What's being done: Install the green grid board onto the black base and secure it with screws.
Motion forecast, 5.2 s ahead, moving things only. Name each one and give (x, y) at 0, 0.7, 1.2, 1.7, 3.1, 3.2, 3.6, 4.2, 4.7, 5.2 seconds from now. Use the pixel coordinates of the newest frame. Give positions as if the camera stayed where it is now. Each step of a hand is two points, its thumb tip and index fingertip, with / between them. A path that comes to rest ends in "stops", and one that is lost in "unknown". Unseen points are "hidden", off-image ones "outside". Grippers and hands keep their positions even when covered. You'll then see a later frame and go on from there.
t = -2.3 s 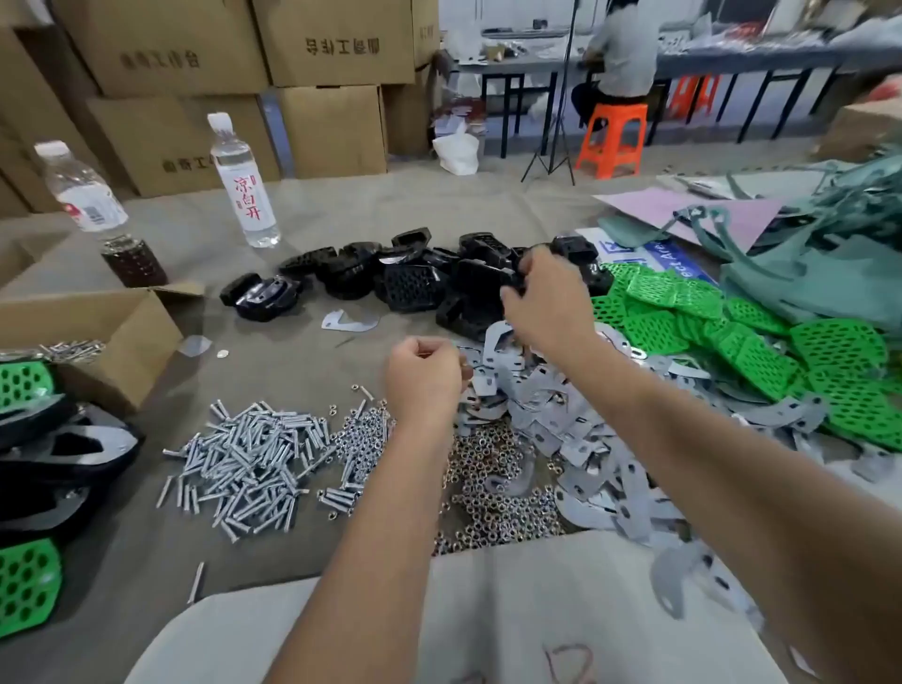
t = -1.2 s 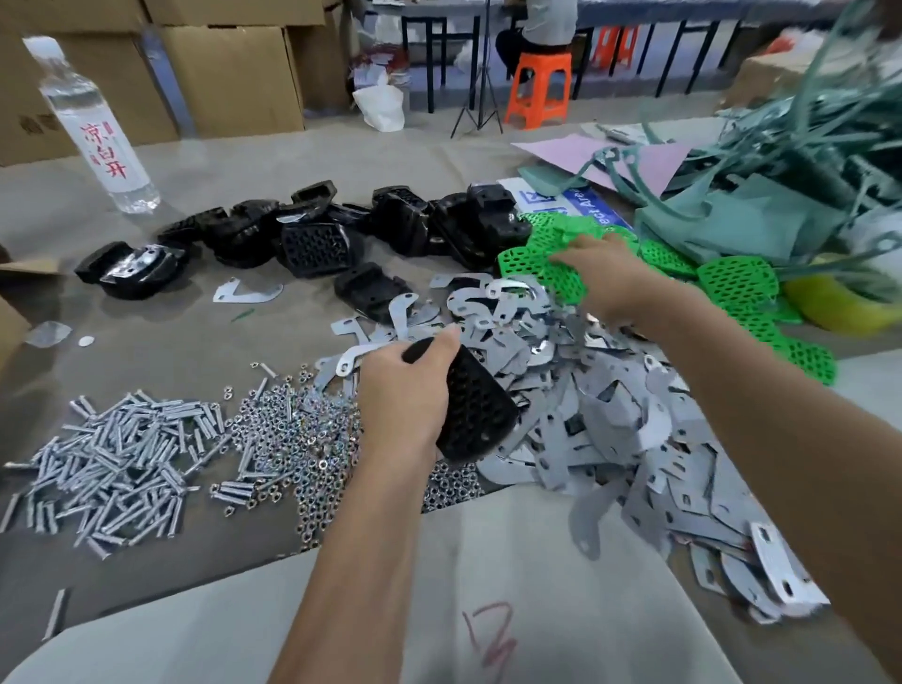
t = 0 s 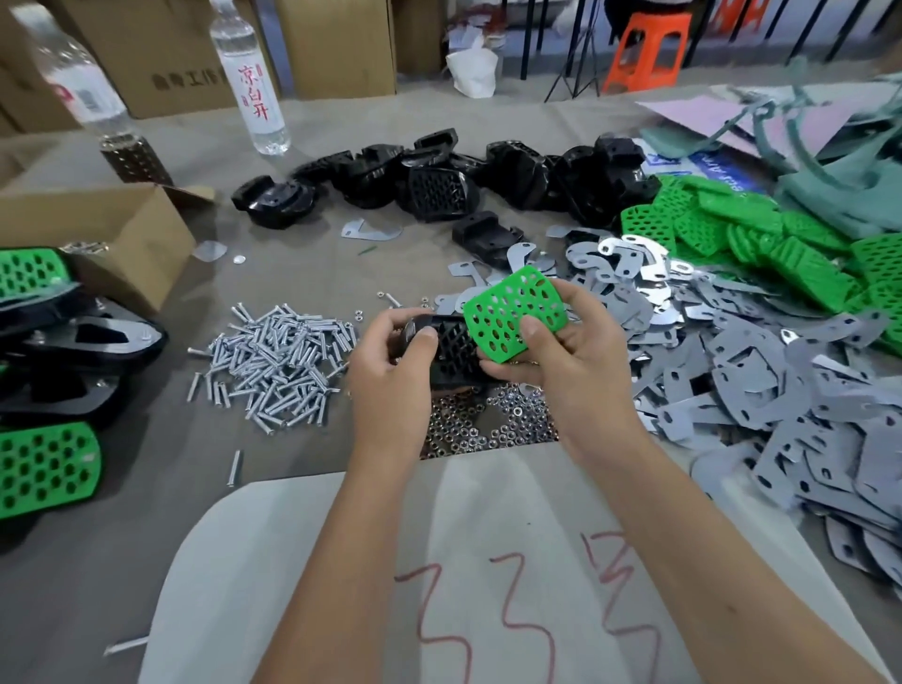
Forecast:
black plastic base: (448, 353) (445, 340) (454, 332) (458, 318) (455, 348) (462, 351) (491, 337) (545, 331) (484, 359) (454, 337)
green grid board: (514, 313) (499, 318) (510, 316) (481, 354) (507, 329) (503, 315) (424, 257) stops
green grid board: hidden hidden hidden hidden hidden hidden hidden (633, 212) (509, 321) (498, 332)
left hand: (428, 330)/(436, 315) (442, 319)/(422, 340) (432, 325)/(416, 341) (431, 313)/(424, 338) (434, 336)/(428, 311) (434, 335)/(425, 312) (453, 319)/(444, 304) (504, 306)/(506, 288) (437, 319)/(445, 319) (428, 308)/(438, 317)
right hand: (524, 321)/(529, 292) (502, 326)/(513, 333) (515, 322)/(519, 305) (481, 338)/(491, 315) (521, 322)/(526, 296) (524, 313)/(530, 289) (561, 234)/(555, 221) (641, 223)/(662, 217) (520, 327)/(524, 299) (510, 329)/(516, 301)

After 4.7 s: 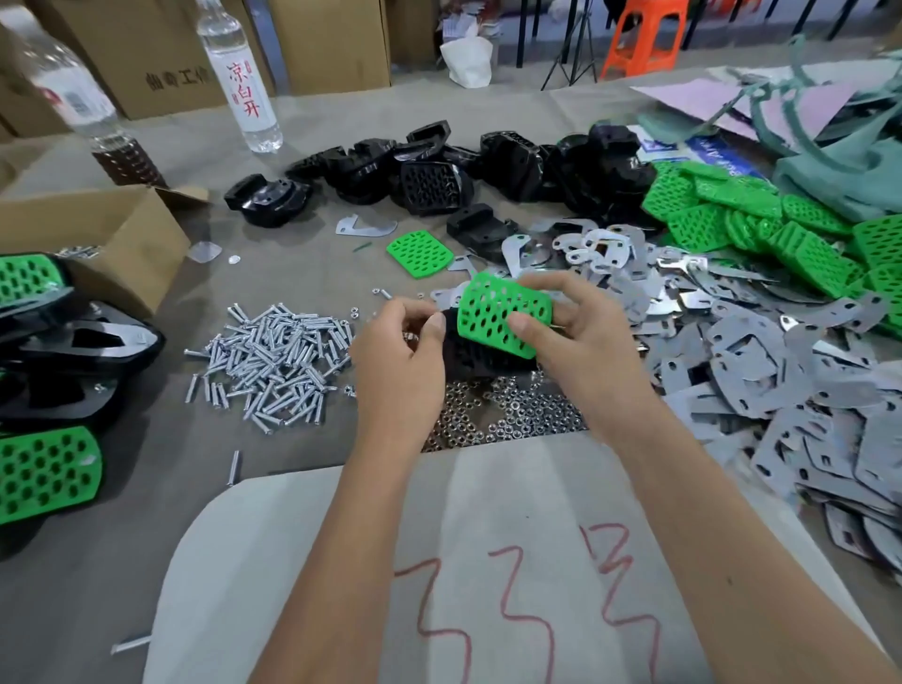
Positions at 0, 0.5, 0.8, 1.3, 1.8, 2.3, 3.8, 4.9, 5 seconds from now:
black plastic base: (479, 353) (449, 332) (460, 317) (465, 331) (467, 333) (465, 326) (455, 317) (319, 313) (353, 318)
green grid board: (503, 315) (493, 325) (488, 330) (491, 326) (496, 325) (494, 326) (470, 316) (337, 315) (368, 321)
left hand: (431, 314)/(439, 314) (422, 303)/(432, 312) (428, 303)/(434, 310) (435, 305)/(439, 316) (433, 310)/(437, 320) (468, 331)/(451, 312) (438, 301)/(442, 302) (333, 300)/(304, 304) (364, 303)/(339, 304)
right hand: (514, 320)/(518, 292) (505, 322)/(510, 294) (500, 326)/(501, 299) (510, 313)/(522, 303) (498, 313)/(524, 304) (493, 319)/(528, 308) (500, 327)/(483, 299) (413, 384)/(427, 373) (424, 382)/(433, 379)

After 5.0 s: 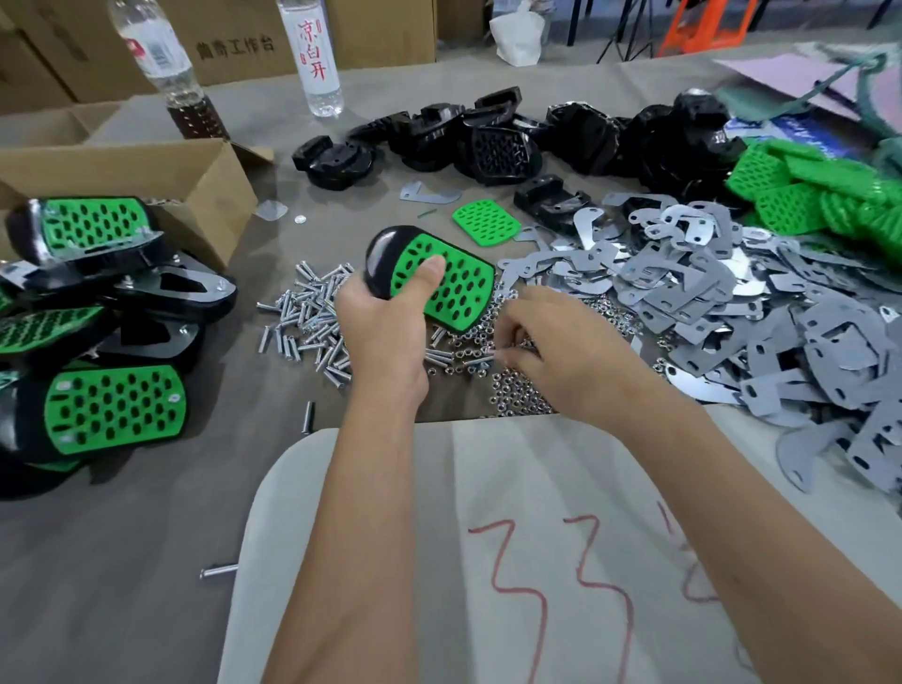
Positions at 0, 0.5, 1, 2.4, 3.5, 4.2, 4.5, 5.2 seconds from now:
black plastic base: (430, 278) (500, 286) (533, 307) (535, 318) (549, 311) (548, 312) (548, 311) (574, 303)
green grid board: (444, 282) (509, 299) (538, 325) (538, 332) (551, 328) (550, 330) (549, 329) (572, 315)
silver screw: hidden (576, 281) (563, 286) (559, 296) (574, 290) (574, 291) hidden hidden
left hand: (441, 264)/(418, 263) (513, 276)/(490, 242) (554, 303)/(537, 261) (544, 307)/(557, 289) (555, 304)/(565, 270) (554, 308)/(559, 271) (555, 307)/(558, 271) (502, 263)/(518, 262)
right hand: (494, 349)/(504, 346) (593, 272)/(587, 265) (570, 278)/(581, 270) (572, 296)/(577, 295) (584, 277)/(549, 285) (580, 281)/(554, 278) (582, 285)/(552, 278) (596, 279)/(576, 279)

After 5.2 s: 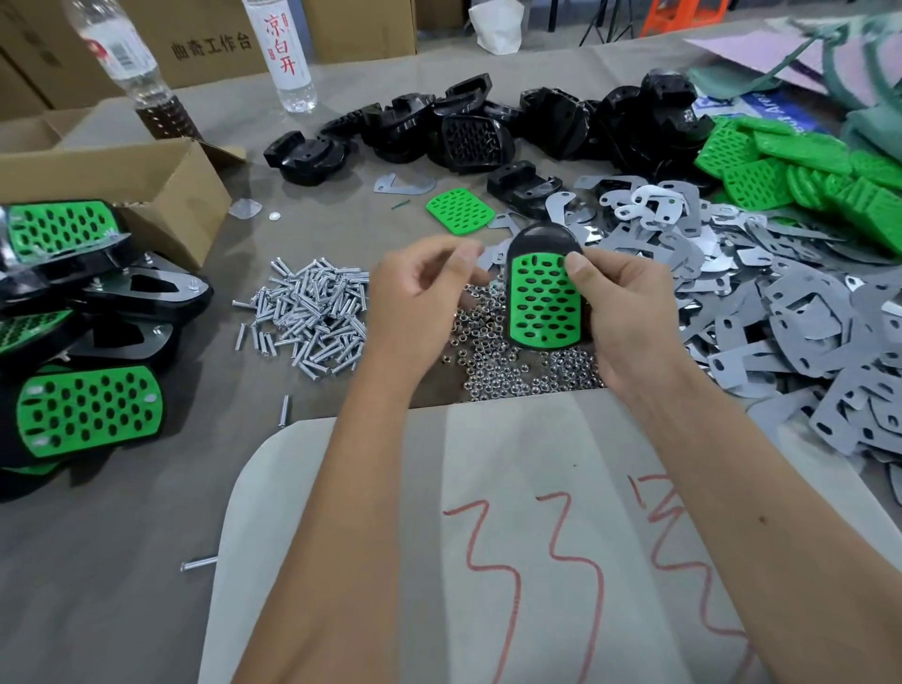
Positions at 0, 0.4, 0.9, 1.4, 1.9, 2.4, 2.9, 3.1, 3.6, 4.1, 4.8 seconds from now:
black plastic base: (545, 286) (519, 291) (513, 281) (514, 278) (510, 278) (518, 277) (519, 262) (523, 261) (510, 239) (515, 245) (514, 275)
green grid board: (544, 299) (522, 303) (522, 300) (516, 286) (522, 292) (521, 286) (524, 275) (528, 274) (522, 251) (522, 252) (515, 280)
silver screw: hidden hidden hidden hidden hidden hidden (542, 239) (546, 240) (532, 224) (517, 208) (524, 249)
silver screw: hidden hidden hidden hidden (517, 275) (541, 294) (539, 302) hidden hidden hidden hidden
left hand: (469, 249)/(485, 247) (430, 331)/(422, 331) (500, 273)/(513, 280) (415, 310)/(415, 302) (504, 270)/(512, 273) (508, 272)/(481, 257) (504, 271)/(498, 242) (522, 270)/(502, 250) (518, 259)/(481, 246) (499, 257)/(475, 261) (403, 331)/(397, 330)
right hand: (566, 262)/(546, 263) (545, 264)/(537, 250) (520, 280)/(515, 264) (523, 273)/(515, 267) (521, 289)/(515, 260) (542, 295)/(543, 286) (543, 301)/(549, 294) (546, 303)/(551, 297) (540, 283)/(548, 303) (536, 278)/(537, 258) (521, 294)/(553, 286)

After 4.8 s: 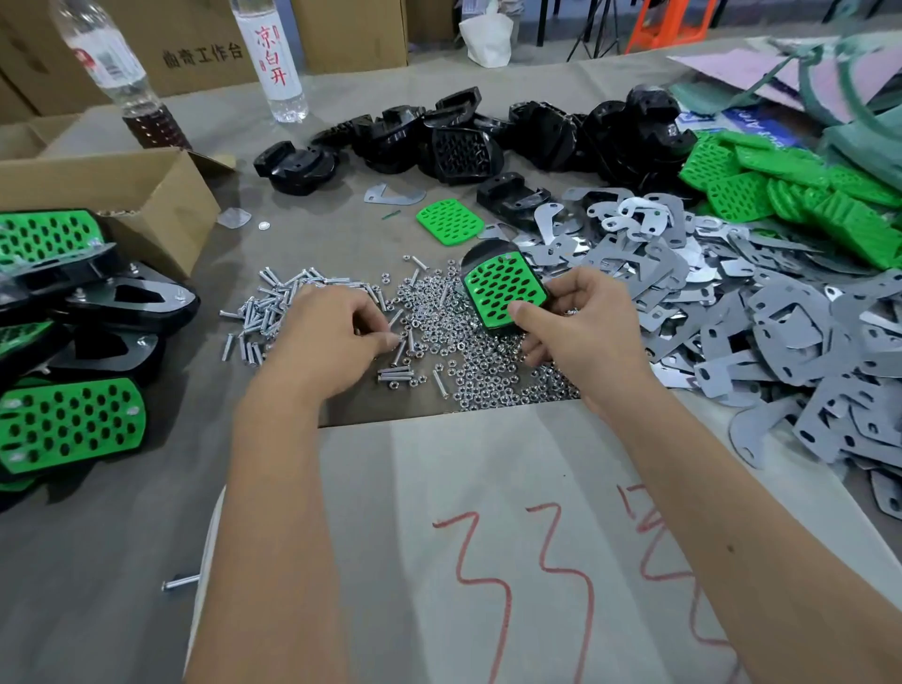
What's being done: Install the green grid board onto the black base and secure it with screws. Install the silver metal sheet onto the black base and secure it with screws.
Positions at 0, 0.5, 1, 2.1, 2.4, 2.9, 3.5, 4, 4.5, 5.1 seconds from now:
black plastic base: (503, 285) (500, 287) (511, 284) (527, 311) (514, 278) (499, 292) (513, 255) (456, 264) (461, 275) (480, 263)
green grid board: (505, 290) (511, 303) (514, 291) (533, 323) (514, 289) (499, 305) (503, 255) hidden hidden hidden
silver screw: (513, 260) hidden hidden hidden (541, 258) hidden hidden (478, 238) (477, 242) (507, 239)
silver screw: hidden hidden hidden hidden (516, 327) (497, 343) (483, 324) (472, 310) (468, 321) (494, 319)
silver screw: (399, 347) (506, 287) (548, 283) (525, 276) (492, 252) hidden hidden (441, 235) (430, 253) (461, 246)
left hand: (393, 341)/(387, 340) (511, 265)/(494, 286) (505, 286)/(460, 269) (519, 286)/(524, 263) (483, 276)/(483, 251) (468, 263)/(466, 274) (521, 272)/(485, 229) (438, 267)/(463, 253) (481, 293)/(487, 258) (487, 280)/(497, 268)
right hand: (511, 304)/(541, 296) (510, 291)/(504, 278) (554, 261)/(553, 281) (542, 271)/(537, 278) (567, 240)/(551, 256) (524, 285)/(504, 265) (545, 278)/(523, 249) (585, 294)/(614, 250) (570, 267)/(590, 244) (499, 305)/(500, 321)

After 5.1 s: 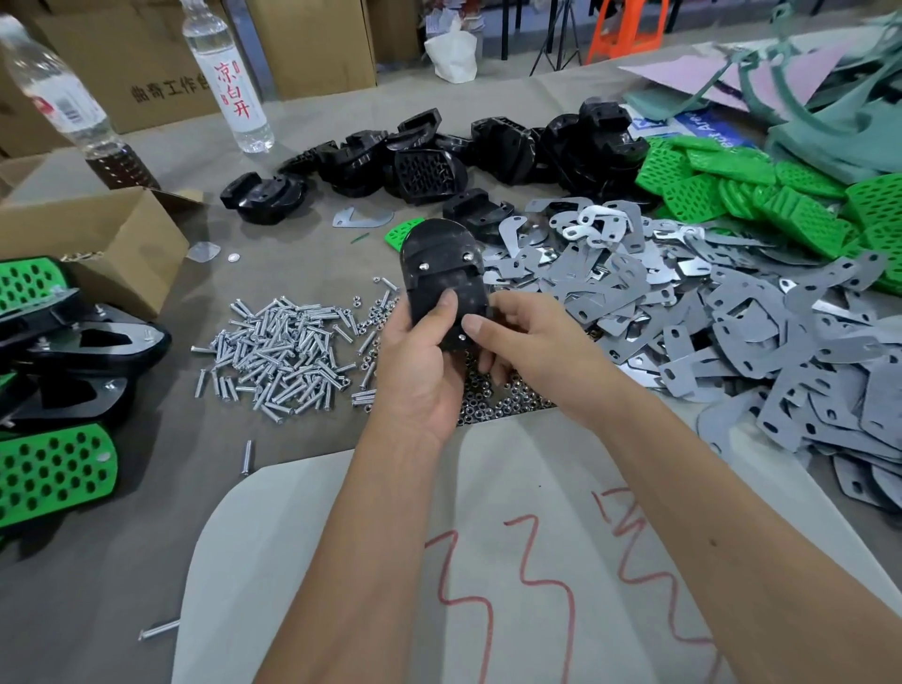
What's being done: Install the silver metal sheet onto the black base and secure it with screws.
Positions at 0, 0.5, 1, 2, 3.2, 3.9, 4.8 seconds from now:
black plastic base: (444, 282) (437, 291) (436, 304) (416, 299) (599, 323) (438, 311) (452, 310)
silver screw: (468, 257) (450, 262) (442, 267) (417, 265) (618, 290) hidden hidden
silver screw: (462, 336) (455, 342) (468, 333) (448, 334) (610, 362) hidden hidden
silver screw: (424, 267) (409, 279) (407, 289) (384, 293) (572, 293) hidden (443, 293)
left hand: (452, 298)/(462, 285) (450, 307)/(439, 288) (440, 306)/(441, 288) (427, 298)/(432, 272) (606, 327)/(614, 311) (458, 319)/(457, 299) (463, 315)/(465, 292)
right hand: (466, 322)/(469, 336) (468, 328)/(460, 344) (474, 316)/(478, 294) (451, 320)/(496, 319) (770, 235)/(770, 259) (477, 303)/(479, 284) (475, 296)/(488, 319)

